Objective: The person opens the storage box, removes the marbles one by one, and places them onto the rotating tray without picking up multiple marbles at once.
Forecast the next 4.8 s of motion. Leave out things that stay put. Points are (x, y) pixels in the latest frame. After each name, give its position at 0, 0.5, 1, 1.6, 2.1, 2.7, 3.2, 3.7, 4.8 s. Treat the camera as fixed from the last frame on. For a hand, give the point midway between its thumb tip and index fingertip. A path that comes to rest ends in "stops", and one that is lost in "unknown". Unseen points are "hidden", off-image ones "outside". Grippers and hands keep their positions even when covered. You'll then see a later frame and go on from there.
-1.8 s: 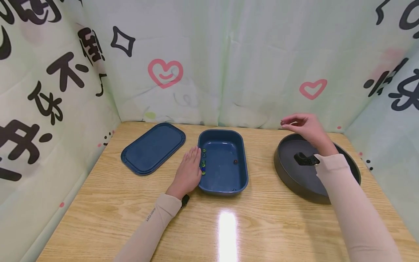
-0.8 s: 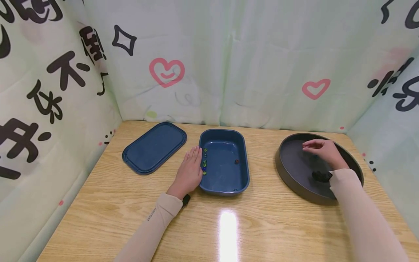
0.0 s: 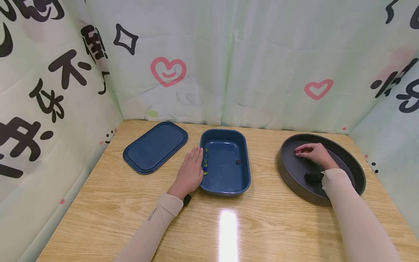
brown glass marble: (295, 153) (297, 153) (318, 189) stops
right hand: (299, 152) (300, 153) (307, 141) (288, 128) (251, 126) (224, 133) (215, 139) (212, 144) (212, 149)

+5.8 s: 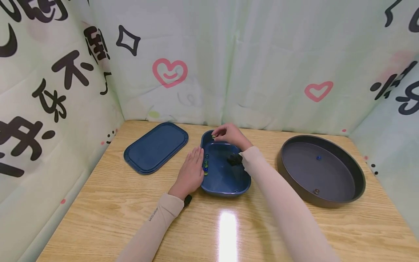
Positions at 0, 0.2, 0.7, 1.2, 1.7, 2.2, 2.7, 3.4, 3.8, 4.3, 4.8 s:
yellow glass marble: (213, 137) (218, 135) (234, 132) (262, 130) (294, 131) (302, 142) (303, 151) (301, 156) stops
right hand: (219, 137) (223, 135) (238, 133) (265, 131) (296, 133) (305, 143) (305, 151) (304, 156) (304, 157) (305, 153) (304, 139)

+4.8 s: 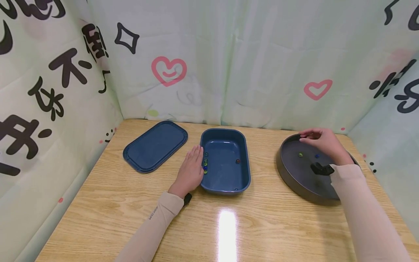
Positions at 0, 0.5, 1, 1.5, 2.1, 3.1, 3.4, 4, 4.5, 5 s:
dark teal glass marble: (206, 154) (206, 154) (206, 154) (206, 154) (206, 154) (206, 155) (206, 155) (208, 150) (214, 144) (225, 139)
right hand: (303, 137) (282, 125) (249, 125) (220, 135) (211, 146) (211, 154) (211, 154) (213, 151) (219, 144) (229, 140)

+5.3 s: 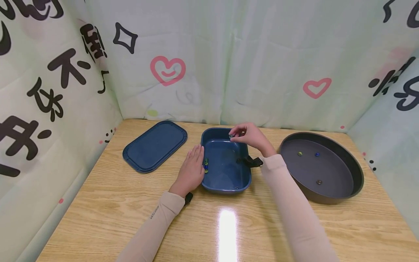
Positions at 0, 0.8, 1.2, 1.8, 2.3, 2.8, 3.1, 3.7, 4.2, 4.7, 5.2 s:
dark teal glass marble: (231, 136) (259, 129) (276, 129) (295, 134) (300, 139) (304, 141) (302, 143) (302, 146) stops
right hand: (235, 137) (263, 130) (278, 131) (297, 135) (303, 140) (306, 141) (305, 142) (305, 146) (310, 142) (298, 131) (257, 129)

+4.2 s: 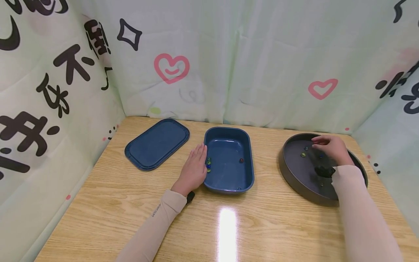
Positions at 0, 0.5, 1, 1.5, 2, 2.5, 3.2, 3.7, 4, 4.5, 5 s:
green glass marble: (209, 159) (209, 159) (209, 159) (209, 159) (209, 159) (209, 159) (211, 158) (214, 154) (215, 149) (228, 138) (273, 128)
right hand: (314, 143) (303, 132) (261, 129) (226, 138) (217, 149) (216, 155) (216, 158) (219, 153) (220, 149) (232, 138) (275, 129)

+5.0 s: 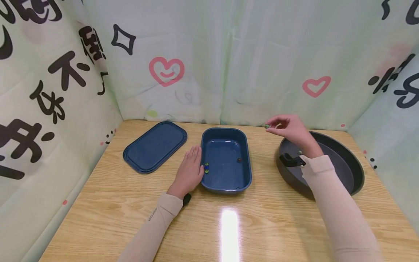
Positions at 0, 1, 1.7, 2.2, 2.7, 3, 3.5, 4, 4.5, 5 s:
green glass marble: (267, 127) (313, 151) (312, 159) stops
right hand: (270, 128) (316, 151) (315, 160) (318, 158) (311, 141) (285, 137) (246, 137) (222, 142) (212, 152) (212, 161)

